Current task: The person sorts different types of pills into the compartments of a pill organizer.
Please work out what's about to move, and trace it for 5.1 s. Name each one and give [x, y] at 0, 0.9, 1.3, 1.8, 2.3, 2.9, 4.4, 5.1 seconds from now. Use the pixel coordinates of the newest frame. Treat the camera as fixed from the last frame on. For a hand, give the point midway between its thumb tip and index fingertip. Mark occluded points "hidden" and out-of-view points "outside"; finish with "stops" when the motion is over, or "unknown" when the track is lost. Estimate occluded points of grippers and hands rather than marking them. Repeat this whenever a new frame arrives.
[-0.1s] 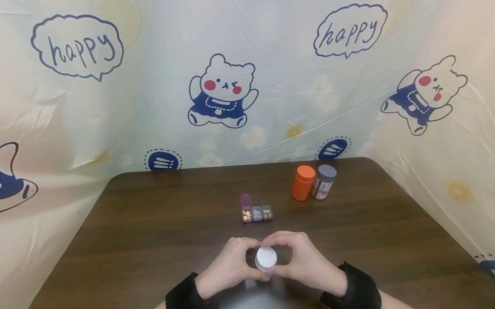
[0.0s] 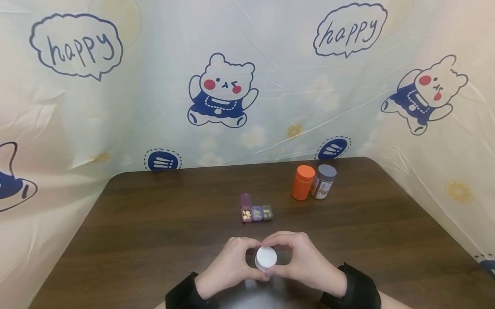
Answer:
small white pill bottle: [264, 267] [264, 269] [264, 268] [264, 266] [264, 270] [264, 268] [303, 232] [345, 189]
white bottle cap: [267, 257] [266, 257] [266, 256] [267, 258] [266, 258] [267, 259] [308, 218] [351, 179]
left hand: [267, 268] [266, 269] [267, 269] [267, 270] [266, 270] [268, 273] [241, 223] [241, 217]
right hand: [260, 261] [264, 258] [266, 257] [252, 252] [260, 262] [262, 262] [305, 221] [351, 177]

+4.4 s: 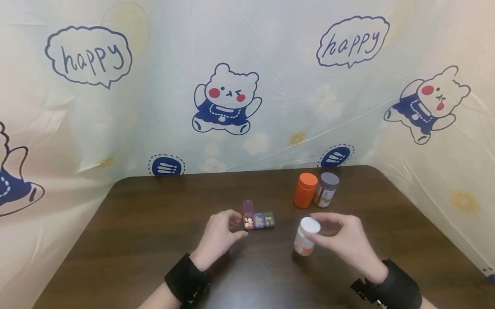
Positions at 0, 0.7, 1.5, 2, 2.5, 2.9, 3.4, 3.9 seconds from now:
small white pill bottle: [306, 239] [348, 197] [342, 195] stops
white bottle cap: [310, 226] [353, 186] [347, 185] stops
right hand: [307, 228] [353, 185] [348, 183] [304, 187] [252, 200] [247, 203] [248, 206] [246, 223]

